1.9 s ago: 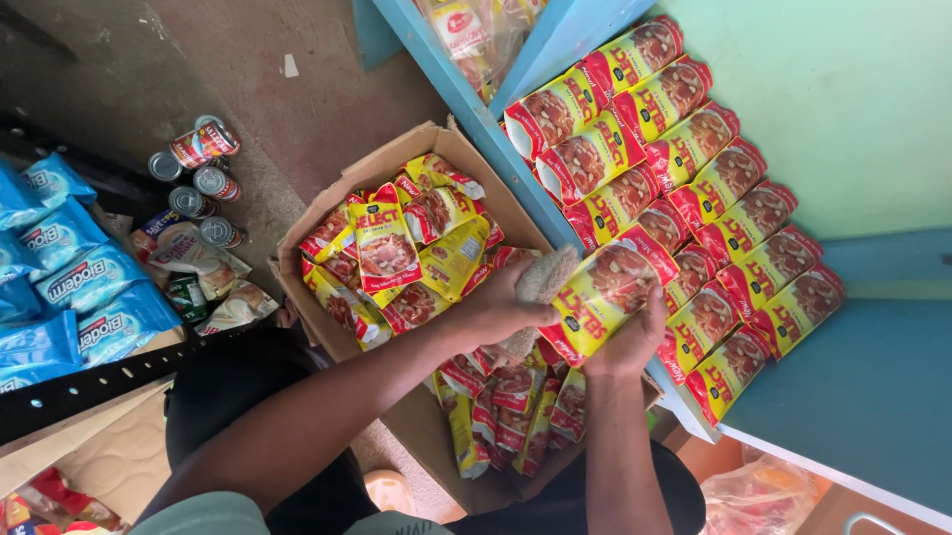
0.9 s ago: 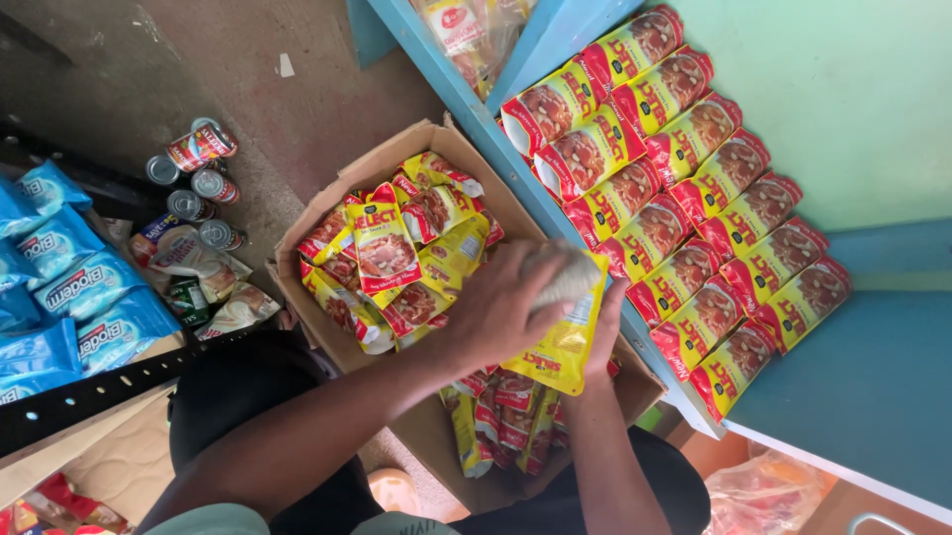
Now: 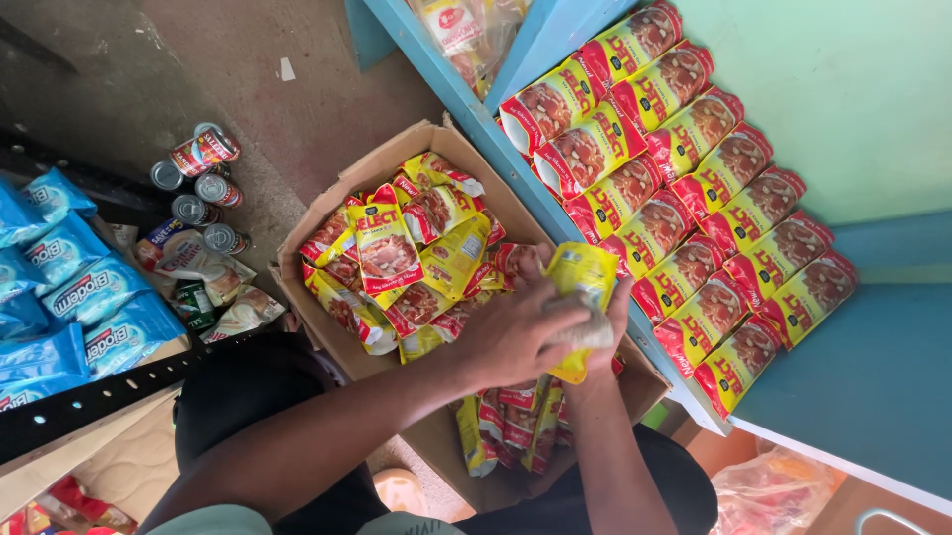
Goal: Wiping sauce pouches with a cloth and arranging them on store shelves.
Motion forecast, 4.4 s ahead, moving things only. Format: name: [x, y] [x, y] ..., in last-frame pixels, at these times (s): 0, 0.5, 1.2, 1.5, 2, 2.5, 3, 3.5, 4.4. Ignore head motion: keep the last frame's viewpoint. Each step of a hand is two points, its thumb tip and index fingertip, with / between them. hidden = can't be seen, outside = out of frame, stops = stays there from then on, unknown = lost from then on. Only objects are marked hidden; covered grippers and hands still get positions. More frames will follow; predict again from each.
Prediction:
striped gray-brown cloth: [580, 322] [552, 271] [506, 285] [464, 275] stops
yellow and red Select sauce pouch: [577, 305] [563, 321] [629, 306] [623, 300] [594, 259] [602, 276] [560, 281] [553, 288] [535, 303]
left hand: [566, 336]/[591, 311] [549, 286]/[556, 252] [492, 295]/[498, 269] [529, 326]/[579, 263] [550, 305]/[557, 286] [565, 291]/[568, 254] [572, 303]/[574, 245] [558, 300]/[568, 267] [533, 289]/[536, 292]
right hand: [631, 277]/[563, 245] [637, 279]/[572, 244] [695, 290]/[648, 243] [692, 290]/[646, 245] [649, 287]/[648, 249] [651, 288]/[647, 262] [559, 299]/[583, 263] [542, 299]/[568, 277] [522, 320]/[555, 286]

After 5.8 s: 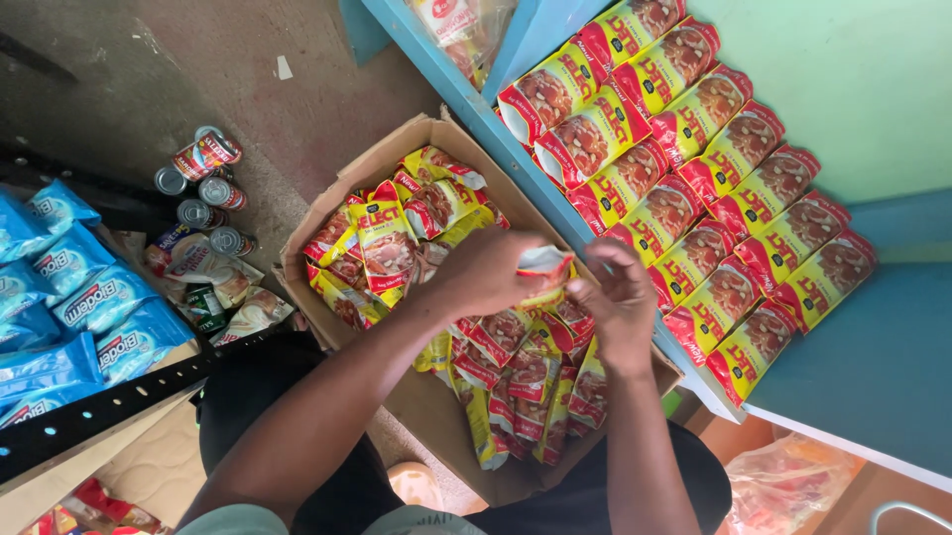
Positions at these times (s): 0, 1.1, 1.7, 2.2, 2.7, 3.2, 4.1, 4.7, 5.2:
striped gray-brown cloth: [427, 263] [427, 263] [427, 263] [427, 263] [427, 263] [427, 263] [427, 263] [427, 263] [530, 280]
yellow and red Select sauce pouch: [544, 276] [617, 228] [616, 196] [608, 189] [607, 179] [605, 175] [628, 173] stops
left hand: [540, 281]/[545, 254] [583, 226]/[567, 222] [593, 201]/[557, 190] [583, 218]/[551, 193] [581, 220]/[556, 196] [581, 219]/[565, 200] [536, 190]/[525, 168] [525, 272]/[530, 251] [479, 290]/[494, 258]
right hand: [564, 275]/[589, 247] [658, 225]/[675, 201] [648, 179]/[653, 166] [620, 169]/[652, 147] [588, 171]/[626, 141] [586, 165]/[634, 136] [669, 162]/[713, 128] [580, 296]/[588, 246] [582, 277]/[583, 235]

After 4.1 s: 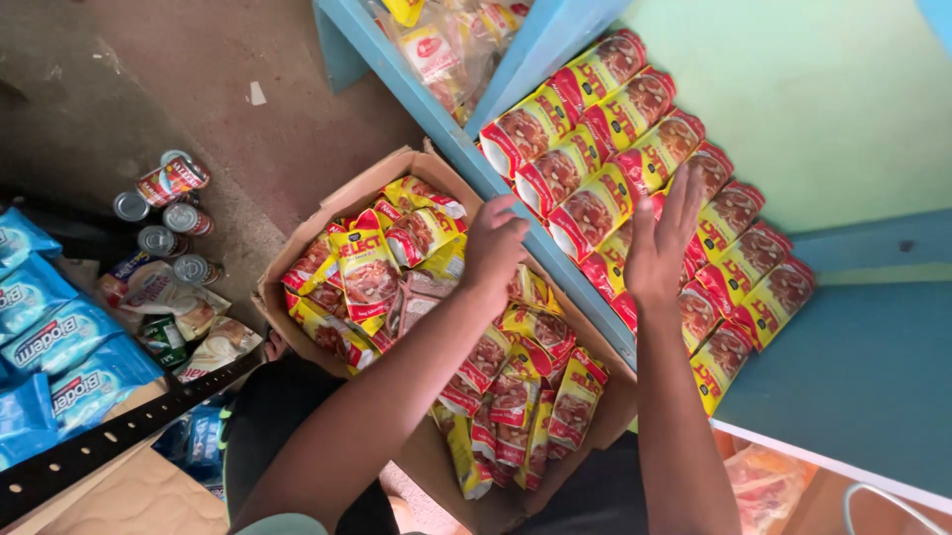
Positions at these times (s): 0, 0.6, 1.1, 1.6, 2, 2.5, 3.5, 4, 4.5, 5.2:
striped gray-brown cloth: [421, 302] [421, 302] [479, 310] [581, 273] [605, 274] [608, 286] [542, 215] [544, 225] [552, 241] [578, 285]
yellow and red Select sauce pouch: hidden [609, 296] [609, 296] [609, 296] [609, 296] [609, 296] [609, 296] [609, 296] [612, 290] [780, 294]
left hand: [526, 221]/[512, 199] [512, 298]/[515, 278] [465, 317]/[479, 284] [574, 291]/[545, 242] [590, 292]/[578, 262] [586, 263]/[546, 221] [520, 186]/[509, 184] [537, 201]/[522, 198] [554, 233]/[535, 217] [543, 290]/[554, 267]
right hand: [649, 197]/[684, 166] [567, 321]/[572, 272] [569, 303]/[568, 263] [559, 289]/[556, 266] [564, 305]/[582, 268] [589, 282]/[581, 270] [572, 274]/[571, 259] [534, 321]/[551, 295] [538, 306]/[552, 301] [585, 286]/[580, 281]

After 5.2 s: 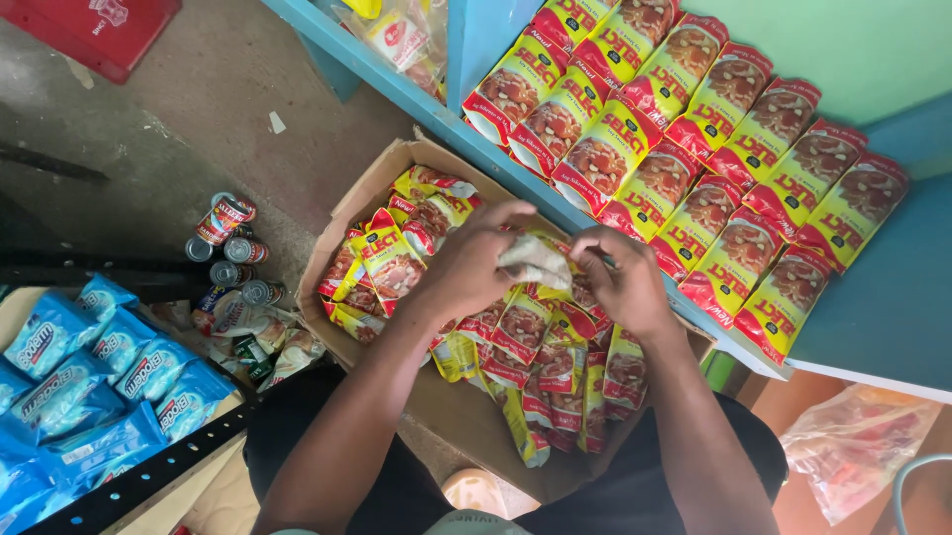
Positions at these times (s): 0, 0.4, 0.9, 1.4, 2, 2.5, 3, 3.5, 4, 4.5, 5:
striped gray-brown cloth: [534, 262] [530, 284] [492, 256] [474, 242] [537, 225] [533, 221] [521, 216] [472, 193] [560, 265] [500, 214] [541, 246]
yellow and red Select sauce pouch: [573, 272] [604, 262] [556, 261] [561, 245] [555, 251] [547, 238] [553, 262] [539, 260] [608, 224] [546, 255] [558, 241]
left hand: [523, 267]/[533, 242] [533, 281]/[535, 264] [491, 227]/[491, 201] [488, 218]/[475, 186] [558, 260]/[558, 202] [545, 250]/[567, 217] [523, 245]/[550, 218] [487, 212]/[505, 170] [561, 288]/[578, 249] [509, 228]/[509, 189] [541, 265]/[555, 232]
right hand: [578, 254]/[571, 250] [664, 221]/[574, 214] [568, 304]/[541, 262] [585, 287]/[562, 245] [605, 238]/[549, 233] [604, 222]/[553, 207] [605, 227]/[555, 221] [610, 234]/[558, 224] [669, 227]/[627, 195] [584, 260]/[558, 241] [612, 246]/[580, 214]

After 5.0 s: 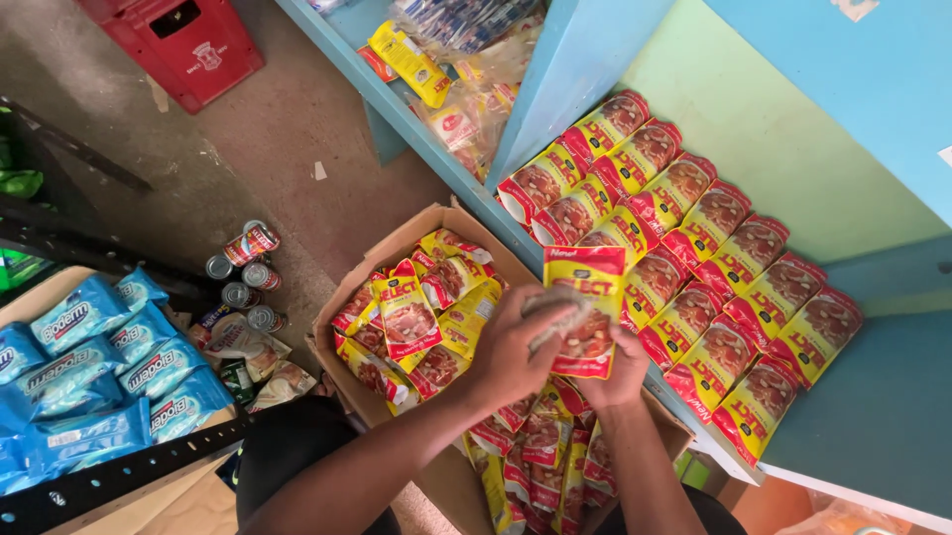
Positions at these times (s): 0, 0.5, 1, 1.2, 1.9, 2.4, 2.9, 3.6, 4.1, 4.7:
striped gray-brown cloth: [559, 314] [541, 282] [543, 280] [556, 295] [531, 290] [531, 289] [560, 326] [565, 324] [567, 322] [520, 395]
yellow and red Select sauce pouch: [580, 311] [571, 334] [566, 340] [566, 345] [549, 345] [567, 337] [622, 318] [616, 319] [636, 316] [614, 326]
left hand: [556, 330]/[573, 304] [543, 299]/[557, 268] [539, 303]/[559, 276] [548, 313]/[576, 296] [532, 309]/[544, 286] [530, 297]/[541, 271] [557, 342]/[579, 320] [560, 341]/[585, 321] [563, 337]/[585, 310] [585, 348]/[575, 322]
right hand: [612, 327]/[586, 295] [600, 330]/[579, 313] [594, 336]/[572, 316] [593, 340]/[568, 318] [572, 346]/[556, 334] [596, 337]/[571, 312] [650, 320]/[624, 286] [644, 315]/[616, 283] [663, 323]/[642, 287] [646, 323]/[617, 294]

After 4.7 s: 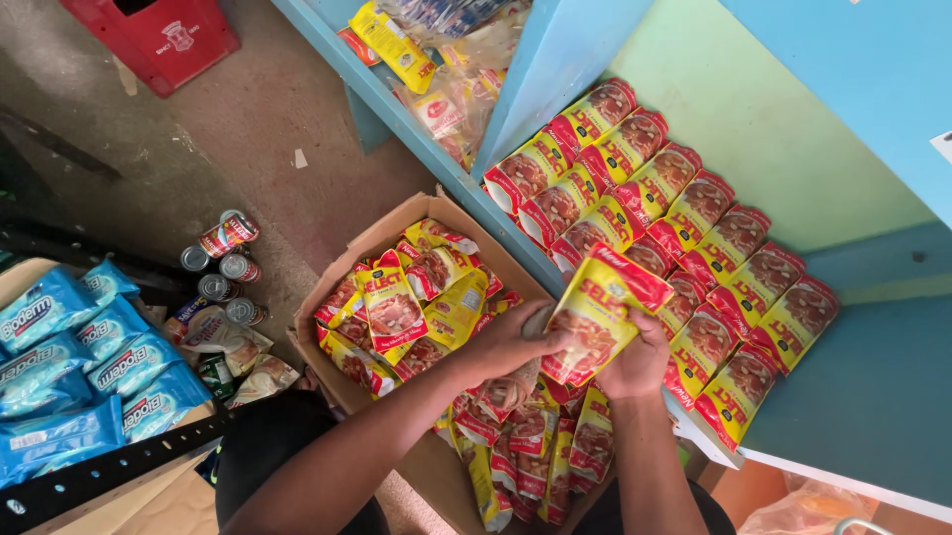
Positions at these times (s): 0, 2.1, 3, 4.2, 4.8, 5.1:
striped gray-brown cloth: [509, 386] [505, 379] [517, 359] [508, 349] [503, 346] [506, 356]
yellow and red Select sauce pouch: [602, 315] [551, 300] [542, 269] [585, 282] [582, 303] [592, 326]
left hand: [574, 338]/[564, 312] [553, 328]/[544, 324] [550, 321]/[549, 297] [534, 297]/[534, 252] [529, 287]/[533, 265] [541, 302]/[552, 276]
right hand: [634, 312]/[605, 283] outside [569, 336]/[571, 297] [629, 342]/[625, 298] [699, 332]/[598, 285] [703, 352]/[611, 298]

